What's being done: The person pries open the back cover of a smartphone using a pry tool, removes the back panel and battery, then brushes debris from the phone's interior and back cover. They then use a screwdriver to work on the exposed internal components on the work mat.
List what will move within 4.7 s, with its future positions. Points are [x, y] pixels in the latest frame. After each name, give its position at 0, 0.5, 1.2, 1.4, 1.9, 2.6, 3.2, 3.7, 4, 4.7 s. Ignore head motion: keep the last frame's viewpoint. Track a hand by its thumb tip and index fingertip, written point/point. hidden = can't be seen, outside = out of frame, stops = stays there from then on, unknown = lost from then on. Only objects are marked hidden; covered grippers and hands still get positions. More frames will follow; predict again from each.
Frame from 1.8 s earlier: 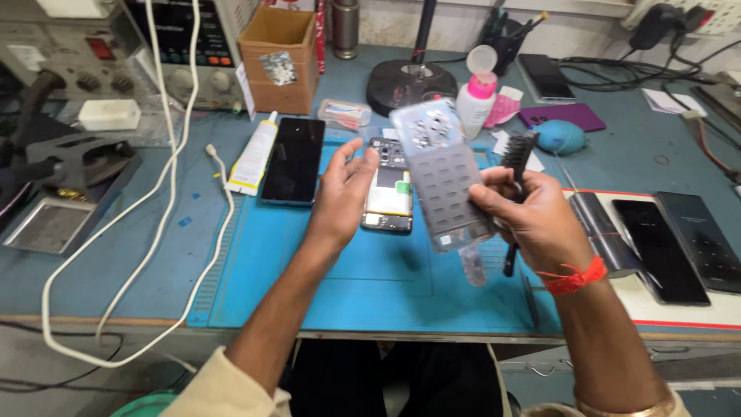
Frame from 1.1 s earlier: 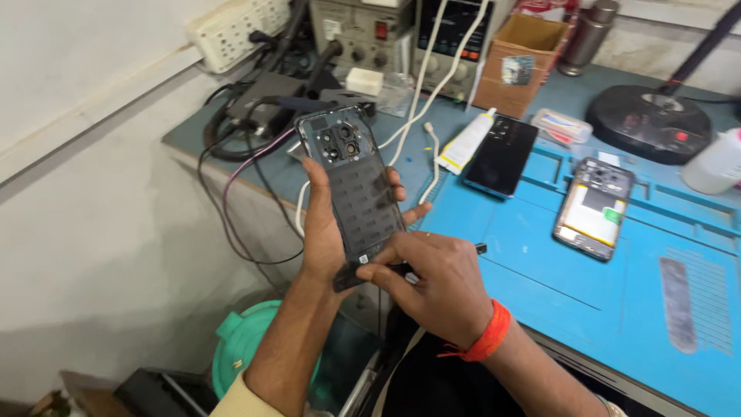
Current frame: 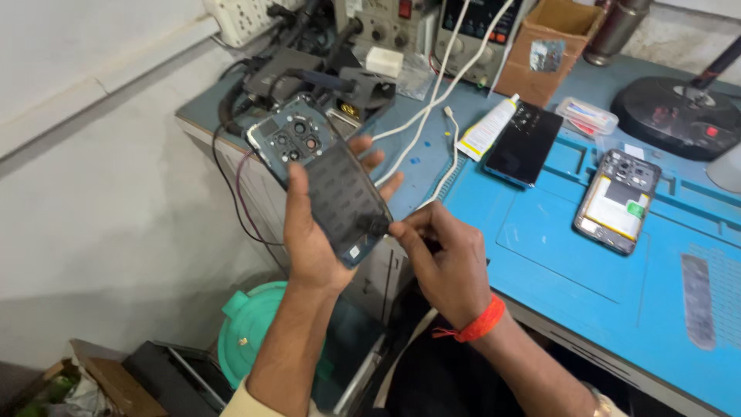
translucent phone back cover: [323, 181] [368, 211] [403, 212] [424, 223] [423, 206] [428, 204] [458, 222] [484, 230] [476, 223] [464, 236]
black cleaning brush: [431, 246] [394, 186] [433, 174] [451, 162] [512, 204] [497, 226] [524, 167] [524, 176] [577, 178] [543, 211]
left hand: [290, 175]/[351, 149] [379, 205]/[384, 164] [420, 235]/[437, 194] [423, 234]/[436, 194] [430, 239]/[465, 187] [432, 241]/[465, 183] [461, 253]/[487, 183] [481, 261]/[506, 181] [469, 249]/[497, 169] [459, 237]/[465, 151]
right hand: [409, 220]/[415, 225] [409, 176]/[425, 190] [438, 169]/[453, 183] [458, 170]/[471, 188] [467, 190]/[462, 193] [474, 195]/[471, 199] [536, 163]/[544, 182] [532, 167]/[542, 189] [590, 161]/[586, 188] [528, 217]/[539, 216]

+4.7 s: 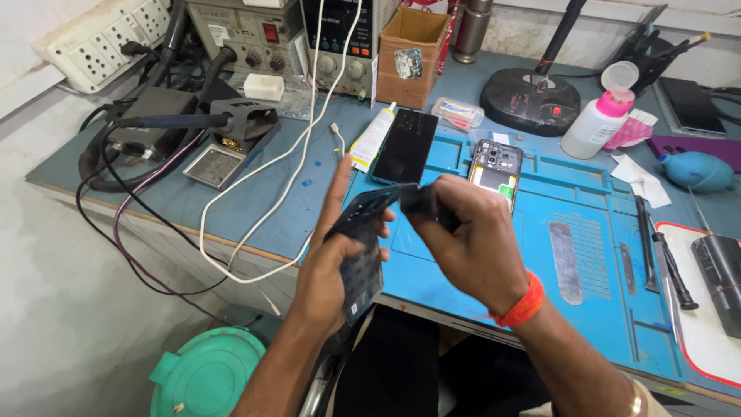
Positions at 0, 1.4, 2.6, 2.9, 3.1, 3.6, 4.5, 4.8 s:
translucent phone back cover: [361, 249] [360, 226] [586, 200] stops
opened smartphone with exposed battery: [496, 174] [496, 174] [496, 174] [496, 174] [497, 182] [497, 179] [497, 195] [480, 196]
black cleaning brush: [431, 208] [448, 323] [662, 246] [648, 219] [612, 225] [608, 223] [616, 257] [605, 265]
left hand: [360, 250]/[353, 165] [353, 226]/[388, 194] [569, 201]/[566, 142] [453, 178]/[448, 142] [475, 209]/[455, 149] [488, 204]/[473, 166] [449, 211]/[453, 199] [454, 230]/[449, 196]
right hand: [420, 217]/[428, 214] [418, 322]/[416, 310] [655, 263]/[660, 227] [633, 250]/[652, 214] [584, 242]/[589, 225] [579, 239]/[582, 230] [599, 277]/[606, 262] [600, 287]/[606, 270]

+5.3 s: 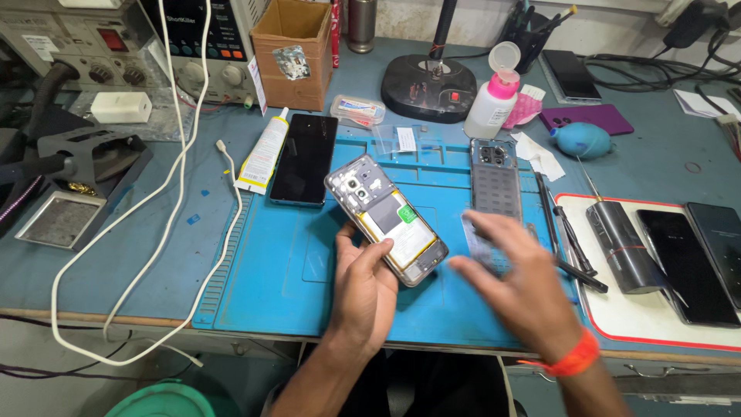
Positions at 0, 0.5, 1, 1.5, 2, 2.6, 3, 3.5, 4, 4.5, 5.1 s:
opened smartphone with exposed battery: [387, 220] [387, 234] [396, 238] [404, 245] stops
black precision screwdriver: [574, 240] [574, 240] [574, 240] [574, 240] [574, 240] [602, 196] [502, 184] [427, 211] [405, 251] [412, 247] [411, 240]
left hand: [385, 240]/[365, 210] [317, 248]/[308, 217] [312, 259]/[298, 223] [376, 299]/[348, 238] [366, 286]/[361, 204] [368, 281]/[357, 190] [359, 258]/[346, 186] [353, 219]/[345, 217] [352, 215]/[348, 212] stops
right hand: [454, 267]/[470, 215] [418, 278]/[418, 198] [430, 283]/[436, 195] [447, 268]/[436, 219] [577, 231]/[578, 209] [611, 217]/[619, 198] [551, 187]/[556, 176] [479, 210]/[478, 201] [441, 246]/[444, 239] [436, 241]/[436, 238] [428, 238]/[430, 230]

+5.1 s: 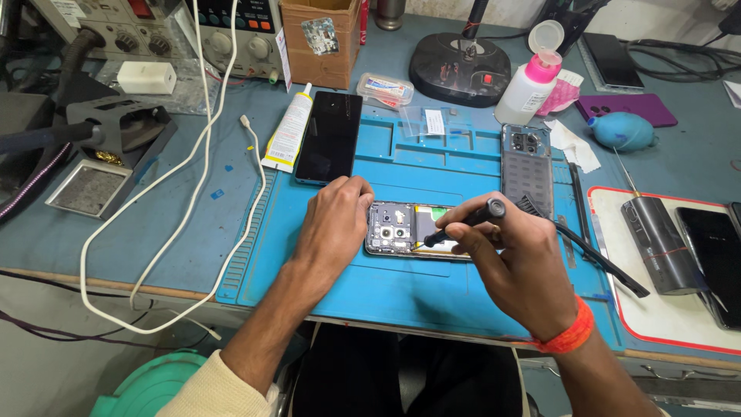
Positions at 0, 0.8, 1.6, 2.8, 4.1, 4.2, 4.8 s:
black precision screwdriver: [461, 225] [449, 211] [450, 199] [423, 206] [428, 207] stops
left hand: [369, 195]/[366, 197] [372, 197]/[369, 200] [106, 336]/[106, 333] [406, 243]/[403, 188] [434, 247]/[424, 164] [426, 244]/[426, 171] [436, 250]/[425, 185]
right hand: [453, 226]/[456, 218] [437, 215]/[443, 212] [446, 198]/[458, 144] [413, 212]/[417, 159] [424, 207]/[414, 157] [424, 222]/[408, 170] [425, 210]/[416, 164]

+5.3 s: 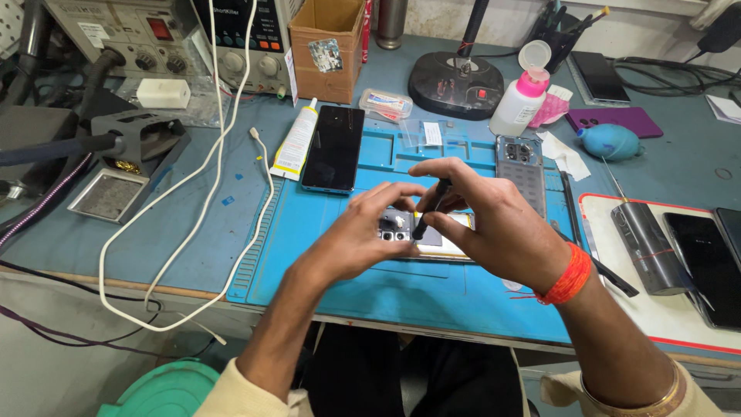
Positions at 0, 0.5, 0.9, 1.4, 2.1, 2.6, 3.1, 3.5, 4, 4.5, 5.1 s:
black precision screwdriver: [431, 208] [438, 203] [438, 188] [436, 185] [424, 186] [422, 191] [430, 195] [430, 193] [433, 195] [431, 193] [398, 179]
left hand: [422, 256]/[424, 194] [407, 270]/[410, 233] [403, 269]/[402, 201] [402, 271]/[399, 202] [401, 272]/[397, 193] [401, 273]/[398, 191] [401, 273]/[397, 192] [401, 270]/[398, 192] [407, 258]/[397, 193] [393, 234]/[391, 198] [372, 221]/[363, 217]
right hand: [427, 220]/[418, 171] [435, 218]/[429, 166] [434, 198]/[432, 145] [429, 194]/[426, 143] [409, 192]/[400, 161] [415, 196]/[397, 180] [431, 203]/[408, 168] [431, 200]/[403, 170] [434, 200]/[425, 185] [434, 197]/[428, 186] [412, 173]/[407, 165]

